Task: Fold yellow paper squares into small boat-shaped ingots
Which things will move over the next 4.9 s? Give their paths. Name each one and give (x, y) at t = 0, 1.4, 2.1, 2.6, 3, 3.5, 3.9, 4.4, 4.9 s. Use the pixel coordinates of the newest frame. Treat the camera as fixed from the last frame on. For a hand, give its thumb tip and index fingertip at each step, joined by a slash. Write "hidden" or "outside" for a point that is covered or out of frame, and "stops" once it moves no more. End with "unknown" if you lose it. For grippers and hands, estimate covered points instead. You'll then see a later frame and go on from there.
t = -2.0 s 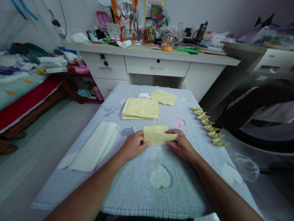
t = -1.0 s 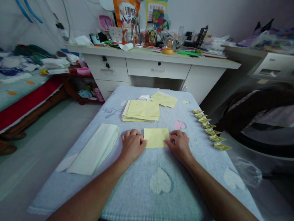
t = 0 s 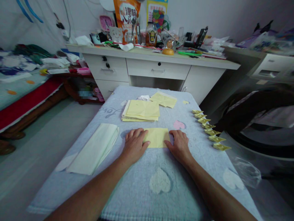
left hand: (148, 142)/(148, 132) (148, 140)/(145, 129) (148, 140)/(145, 127) (148, 141)/(146, 128) (148, 140)/(148, 128) (148, 141)/(147, 127) (147, 142)/(147, 125) (147, 142)/(146, 125) (147, 143)/(144, 127)
right hand: (167, 140)/(169, 133) (172, 154)/(168, 139) (159, 133)/(160, 132) (160, 137)/(161, 134) (162, 134)/(165, 133) (164, 136)/(166, 132) (164, 137)/(166, 131) (164, 137)/(166, 131) (166, 137)/(164, 137)

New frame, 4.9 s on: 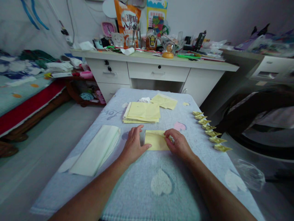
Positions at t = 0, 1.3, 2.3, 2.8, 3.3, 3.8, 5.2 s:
left hand: (148, 144)/(145, 129) (147, 146)/(145, 127) (146, 147)/(149, 138) (145, 148)/(149, 138) (145, 148)/(149, 138) (146, 146)/(147, 137) (147, 147)/(153, 141)
right hand: (167, 138)/(165, 139) (169, 145)/(166, 135) (169, 146)/(165, 132) (169, 146)/(165, 133) (169, 146)/(165, 132) (169, 146)/(165, 132) (159, 146)/(157, 146)

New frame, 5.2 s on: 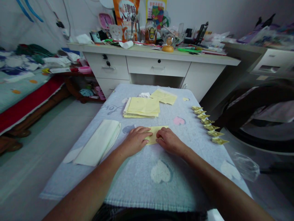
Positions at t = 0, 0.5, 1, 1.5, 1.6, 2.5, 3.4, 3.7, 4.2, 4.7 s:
left hand: (147, 141)/(153, 135) (146, 140)/(152, 134) (147, 141)/(153, 135) (147, 142)/(152, 134) (146, 142)/(152, 134) (149, 141)/(153, 135) (144, 144)/(151, 133) (142, 145)/(151, 134) (148, 142)/(149, 124) (150, 135)/(141, 117)
right hand: (158, 139)/(157, 139) (150, 142)/(156, 135) (165, 140)/(165, 136) (149, 142)/(153, 136) (147, 143)/(153, 135) (174, 139)/(175, 123) (159, 142)/(165, 122) (175, 141)/(177, 123) (158, 133)/(160, 126) (164, 125)/(165, 125)

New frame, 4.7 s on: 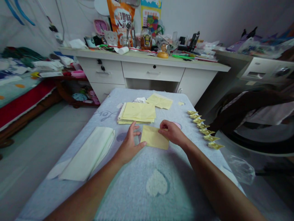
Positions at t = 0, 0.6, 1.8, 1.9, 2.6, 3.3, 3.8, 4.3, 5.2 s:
left hand: (145, 143)/(136, 123) (145, 136)/(145, 139) (148, 141)/(148, 133) (148, 141)/(147, 131) (146, 142)/(146, 129) (141, 148)/(147, 147) (144, 149)/(146, 150) (146, 146)/(145, 147) (146, 145)/(146, 143)
right hand: (160, 131)/(161, 131) (159, 135)/(160, 141) (158, 136)/(160, 142) (158, 136)/(159, 140) (158, 152)/(148, 148) (158, 154)/(153, 153) (155, 149)/(155, 150) (156, 146)/(159, 148) (156, 145)/(159, 148)

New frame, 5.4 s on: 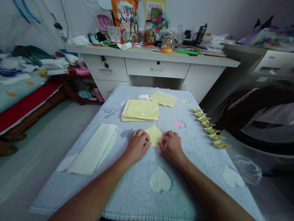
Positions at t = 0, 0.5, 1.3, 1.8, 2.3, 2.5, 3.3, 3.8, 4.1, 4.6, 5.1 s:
left hand: (149, 143)/(149, 142) (149, 146)/(149, 142) (148, 142)/(149, 144) (149, 143)/(156, 139) (150, 143)/(157, 140) (149, 143)/(158, 140) (149, 144)/(157, 139) (149, 144)/(157, 136) (149, 143)/(155, 136) stops
right hand: (160, 143)/(162, 145) (160, 144)/(162, 146) (160, 142)/(163, 145) (160, 142)/(162, 144) (160, 142)/(162, 139) (160, 142)/(162, 138) (160, 142)/(161, 143) (160, 141)/(162, 144) (160, 141)/(162, 144) (160, 142)/(162, 144) (160, 142)/(162, 141)

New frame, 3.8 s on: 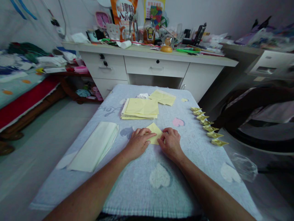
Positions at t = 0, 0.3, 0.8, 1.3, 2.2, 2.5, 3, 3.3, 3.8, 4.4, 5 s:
left hand: (148, 142)/(157, 134) (148, 141)/(154, 134) (147, 141)/(153, 135) (147, 141)/(154, 135) (147, 140)/(155, 138) (148, 140)/(155, 139) (149, 141)/(157, 139) (149, 141)/(156, 138) (149, 142)/(157, 138) (147, 142)/(157, 139) (148, 136)/(147, 121)
right hand: (159, 139)/(161, 142) (160, 139)/(161, 142) (160, 140)/(161, 142) (159, 140)/(162, 139) (157, 141)/(155, 143) (159, 147)/(154, 145) (154, 156)/(151, 144) (153, 157)/(151, 144) (154, 158)/(152, 144) (174, 156)/(171, 150) (158, 145)/(162, 134)

